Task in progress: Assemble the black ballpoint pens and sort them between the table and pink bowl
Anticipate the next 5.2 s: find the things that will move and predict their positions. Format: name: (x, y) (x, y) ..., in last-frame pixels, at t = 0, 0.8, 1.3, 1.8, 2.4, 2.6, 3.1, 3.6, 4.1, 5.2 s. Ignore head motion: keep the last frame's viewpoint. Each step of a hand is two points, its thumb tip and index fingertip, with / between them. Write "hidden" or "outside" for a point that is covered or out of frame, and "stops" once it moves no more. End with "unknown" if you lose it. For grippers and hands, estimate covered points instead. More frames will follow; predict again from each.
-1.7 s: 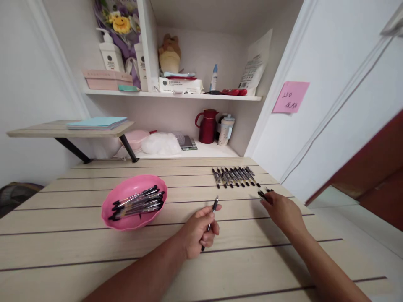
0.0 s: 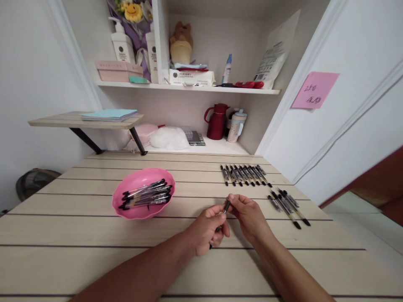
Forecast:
black ballpoint pen: (220, 221) (220, 221) (221, 221) (221, 221) (221, 222) (221, 222) (221, 221) (221, 222) (220, 221) (283, 211)
small silver pen tip cone: (229, 199) (229, 198) (229, 198) (229, 198) (232, 196) (240, 188) (285, 211) (283, 213) hidden hidden
right hand: (230, 195)/(230, 203) (231, 195)/(229, 202) (230, 196)/(229, 202) (230, 195)/(228, 201) (235, 193)/(231, 194) (242, 190)/(241, 189) (285, 215)/(284, 212) (285, 214)/(285, 216) (267, 226)/(269, 233) (290, 228)/(289, 231)

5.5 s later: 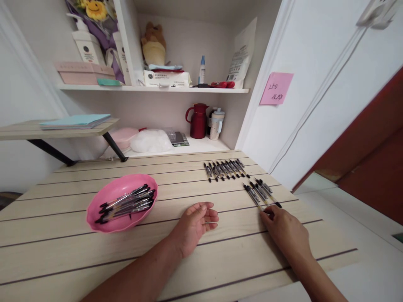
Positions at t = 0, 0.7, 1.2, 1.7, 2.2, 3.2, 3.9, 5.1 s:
clear and black pen cap: hidden hidden hidden hidden hidden (206, 198) (248, 197) (244, 197)
left hand: (206, 206)/(212, 206) (206, 206)/(212, 207) (207, 207)/(212, 207) (148, 188)/(151, 181) (128, 196)/(128, 198) (209, 213)/(211, 209) (210, 217)/(213, 211) (211, 218)/(215, 214)
right hand: (264, 211)/(266, 216) (263, 210)/(268, 219) (256, 217)/(262, 227) (225, 232)/(228, 244) (224, 233)/(227, 244) (209, 190)/(203, 194) (247, 199)/(250, 201) (224, 200)/(226, 210)

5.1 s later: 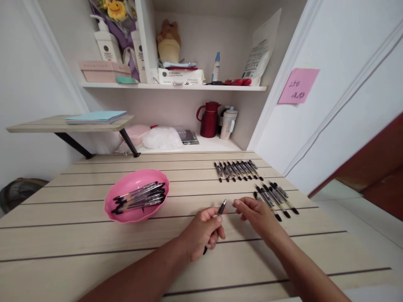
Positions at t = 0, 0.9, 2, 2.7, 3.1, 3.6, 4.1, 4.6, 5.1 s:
black ballpoint pen: (215, 226) (214, 226) (213, 224) (213, 224) (214, 225) (214, 225) (213, 220) (244, 208) (263, 207)
small silver pen tip cone: (225, 201) (222, 201) (221, 200) (239, 195) (277, 208) (267, 208) hidden hidden hidden
left hand: (224, 217)/(227, 214) (224, 214)/(227, 212) (223, 213)/(225, 212) (222, 215)/(225, 211) (223, 216)/(227, 211) (223, 216)/(227, 212) (214, 206)/(217, 209) (211, 204)/(216, 199) (215, 206)/(221, 206)
right hand: (237, 200)/(238, 211) (224, 196)/(223, 204) (226, 195)/(220, 199) (240, 197)/(241, 195) (280, 214)/(278, 214) (268, 210)/(272, 218) (240, 227)/(244, 240) (253, 219)/(252, 224) (274, 220)/(273, 225)

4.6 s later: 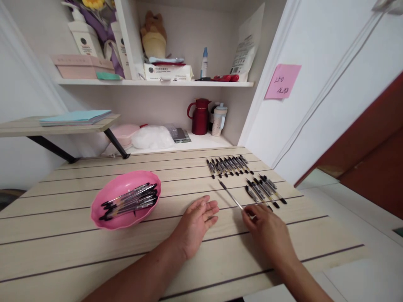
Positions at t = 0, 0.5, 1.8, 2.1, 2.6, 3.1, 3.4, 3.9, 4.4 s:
black ballpoint pen: (236, 203) (254, 201) stops
left hand: (204, 202)/(209, 197) (208, 204)/(214, 204) (209, 205)/(215, 205) (209, 205)/(215, 205) (211, 206)/(216, 205) (134, 199)/(138, 192) (133, 202)/(133, 205) (132, 200)/(132, 204) (215, 209)/(214, 204)
right hand: (245, 214)/(244, 218) (264, 212)/(264, 217) (263, 210)/(267, 216) (262, 208)/(265, 213) (286, 225)/(285, 230) (254, 239)/(251, 239) (255, 239)/(252, 241) (253, 240)/(251, 240) (231, 192)/(215, 195)

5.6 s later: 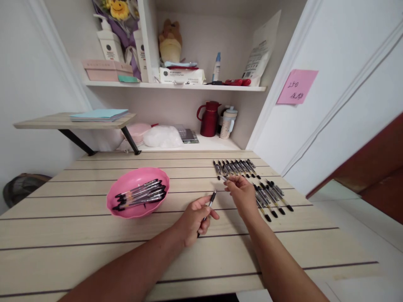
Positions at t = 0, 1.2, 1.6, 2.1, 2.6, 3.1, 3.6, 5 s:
black ballpoint pen: (207, 213) (214, 215) stops
clear and black pen cap: (227, 180) (249, 201) (241, 213) (243, 211) (247, 202) (248, 200) stops
small silver pen tip cone: (215, 191) (224, 194) stops
left hand: (214, 209)/(216, 199) (220, 211)/(223, 202) stops
right hand: (228, 180)/(228, 180) (251, 204)/(253, 204) (247, 218)/(243, 216) (263, 220)/(245, 206) (251, 207)/(252, 209) (253, 203)/(254, 206) (228, 192)/(229, 203) (229, 193)/(225, 192)

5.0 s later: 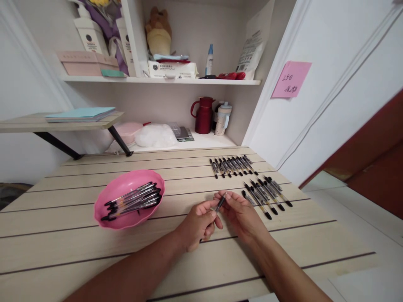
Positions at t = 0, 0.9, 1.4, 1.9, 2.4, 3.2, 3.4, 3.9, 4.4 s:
black ballpoint pen: (213, 216) (214, 217) (215, 217) (215, 217) (216, 217) (214, 218) (214, 216) (244, 214) (251, 208)
small silver pen tip cone: (225, 195) (265, 203) (259, 210) (253, 211) (255, 207) (256, 207) (255, 208) (255, 208) hidden
left hand: (219, 212)/(223, 204) (219, 214)/(224, 205) (219, 215)/(224, 205) (219, 215)/(224, 205) (220, 216)/(224, 205) (219, 214)/(223, 206) (219, 209)/(220, 209) (240, 210)/(234, 203) (238, 223)/(240, 216)
right hand: (228, 194)/(223, 193) (271, 212)/(264, 207) (263, 217)/(262, 222) (257, 217)/(261, 220) (255, 212)/(257, 213) (258, 210)/(262, 214) (247, 226)/(247, 235) (254, 226)/(251, 225) (259, 216)/(259, 223)

